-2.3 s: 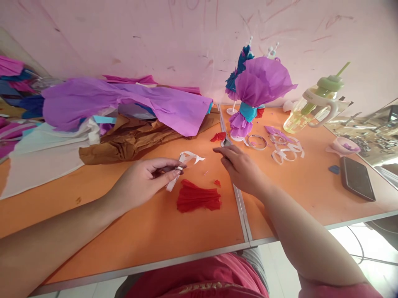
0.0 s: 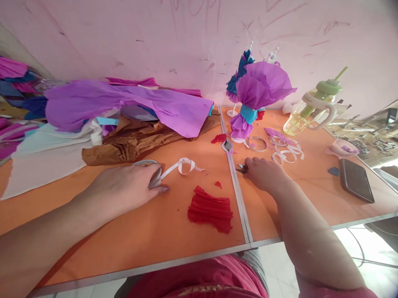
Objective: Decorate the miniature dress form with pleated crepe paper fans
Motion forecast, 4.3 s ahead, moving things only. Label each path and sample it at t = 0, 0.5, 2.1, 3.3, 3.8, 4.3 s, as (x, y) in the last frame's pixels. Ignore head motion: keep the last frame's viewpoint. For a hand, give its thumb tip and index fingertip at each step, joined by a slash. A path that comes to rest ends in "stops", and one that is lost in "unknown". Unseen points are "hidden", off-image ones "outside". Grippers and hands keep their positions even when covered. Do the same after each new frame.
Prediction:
large red pleated crepe paper piece: (210, 210) (211, 211) (197, 189) (197, 178) (198, 180) (198, 184)
thin tape roll with white backing strip: (146, 171) (131, 173) stops
yellow thread snips: (244, 169) hidden (255, 173) stops
left hand: (166, 183)/(157, 179) (203, 219)/(204, 203) (196, 193)/(194, 181) (192, 194)/(196, 195) (188, 190)/(195, 189) (187, 188)/(193, 189)
right hand: (246, 173)/(249, 168) (223, 179)/(227, 179) (206, 189)/(203, 180) (207, 190)/(204, 192) (210, 187)/(207, 191) (212, 186)/(207, 189)

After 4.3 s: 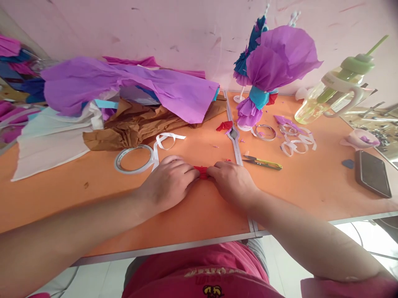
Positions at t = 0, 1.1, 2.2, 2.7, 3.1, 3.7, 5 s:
large red pleated crepe paper piece: (203, 172) (204, 172) (202, 177) (202, 164) (200, 167) (198, 174) (204, 182)
left hand: (192, 177)/(198, 177) (192, 177)/(198, 175) (196, 177)/(199, 177) (194, 161)/(193, 161) (198, 177)/(195, 170) (195, 176)/(197, 176) (190, 180)/(197, 184)
right hand: (217, 175)/(212, 178) (213, 175)/(213, 173) (208, 176)/(211, 178) (216, 162)/(213, 163) (216, 170)/(212, 173) (211, 174)/(211, 179) (277, 111)/(272, 121)

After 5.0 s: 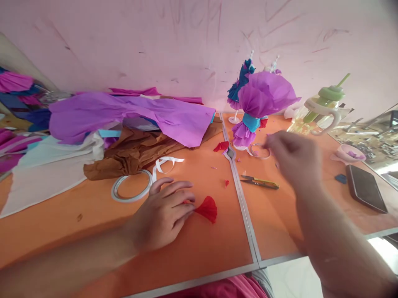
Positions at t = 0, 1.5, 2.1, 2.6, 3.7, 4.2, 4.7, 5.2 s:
large red pleated crepe paper piece: (202, 209) (204, 215) (204, 218) (205, 220) (206, 227) (207, 229) (206, 224) (207, 221)
small red pleated paper fan: (221, 147) (221, 147) (221, 147) (221, 147) (219, 162) (222, 155) stops
purple crepe paper scrap: hidden (287, 138) (297, 131) (286, 145) stops
left hand: (188, 207)/(195, 211) (191, 210)/(198, 213) (193, 212)/(198, 217) (193, 214)/(198, 219) (189, 219)/(197, 225) (191, 220)/(198, 226) (191, 217)/(197, 224) (194, 215)/(198, 220)
right hand: (266, 140)/(263, 147) (298, 139)/(297, 138) (304, 137)/(302, 135) unknown

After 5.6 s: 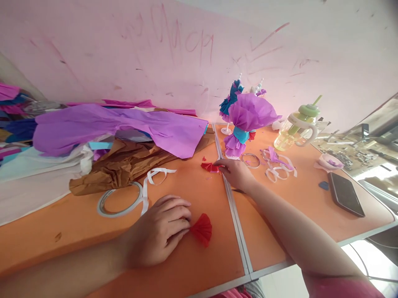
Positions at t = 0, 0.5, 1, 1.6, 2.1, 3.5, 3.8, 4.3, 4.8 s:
large red pleated crepe paper piece: (197, 228) (195, 221) (192, 213) (179, 193) (183, 190) (188, 194) stops
yellow thread snips: (238, 190) (238, 190) (238, 190) (238, 190) (238, 190) (250, 192) (230, 177) (226, 177) (223, 181)
left hand: (186, 224)/(189, 231) (182, 220)/(186, 228) (184, 215)/(185, 222) (180, 193)/(179, 199) (182, 195)/(181, 198) (184, 202)/(180, 205) stops
right hand: (222, 168)/(216, 166) (229, 170)/(227, 171) (217, 174)/(217, 175) (196, 201)/(196, 206) (215, 200)/(207, 199) (242, 180)/(240, 181) (236, 175)/(231, 173) (228, 170)/(226, 170) (227, 170)/(223, 170)

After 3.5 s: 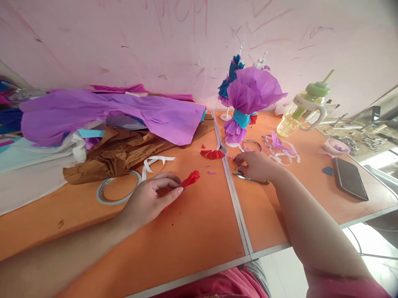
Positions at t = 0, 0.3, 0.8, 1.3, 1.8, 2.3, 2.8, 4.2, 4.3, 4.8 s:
large red pleated crepe paper piece: (187, 181) (187, 181) (186, 182) (187, 184) (180, 177) (183, 177) (184, 178) (186, 178) (187, 181) (182, 193)
yellow thread snips: (251, 178) (230, 163) (226, 164) (223, 168) (229, 175) stops
left hand: (183, 189)/(180, 192) (183, 189)/(180, 192) (182, 188)/(180, 192) (183, 189)/(182, 194) (182, 179)/(182, 185) (183, 179)/(184, 189) (184, 180)/(183, 193) (183, 181)/(183, 180) (182, 182)/(181, 181) (185, 190)/(184, 189)
right hand: (243, 167)/(241, 168) (236, 162)/(232, 160) (228, 157)/(226, 157) (227, 156)/(223, 157) (193, 183)/(199, 186) (184, 180)/(192, 184) (184, 179)/(192, 183) (185, 181)/(189, 184) (183, 183)/(189, 184) (181, 194)/(189, 191)

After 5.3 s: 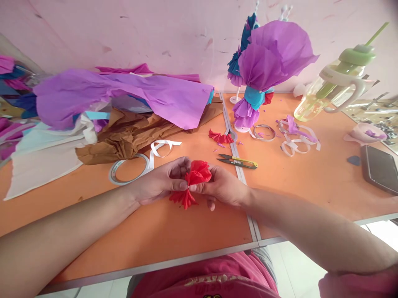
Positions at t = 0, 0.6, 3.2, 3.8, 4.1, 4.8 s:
large red pleated crepe paper piece: (192, 183) (197, 179) (191, 165) (191, 166) (189, 167) (193, 178)
left hand: (189, 186)/(192, 173) (192, 181)/(185, 159) unknown
right hand: (186, 195)/(187, 182) (189, 186)/(193, 180) (194, 168)/(197, 171) (194, 172)/(198, 171) (193, 171)/(197, 174) (197, 180)/(196, 177)

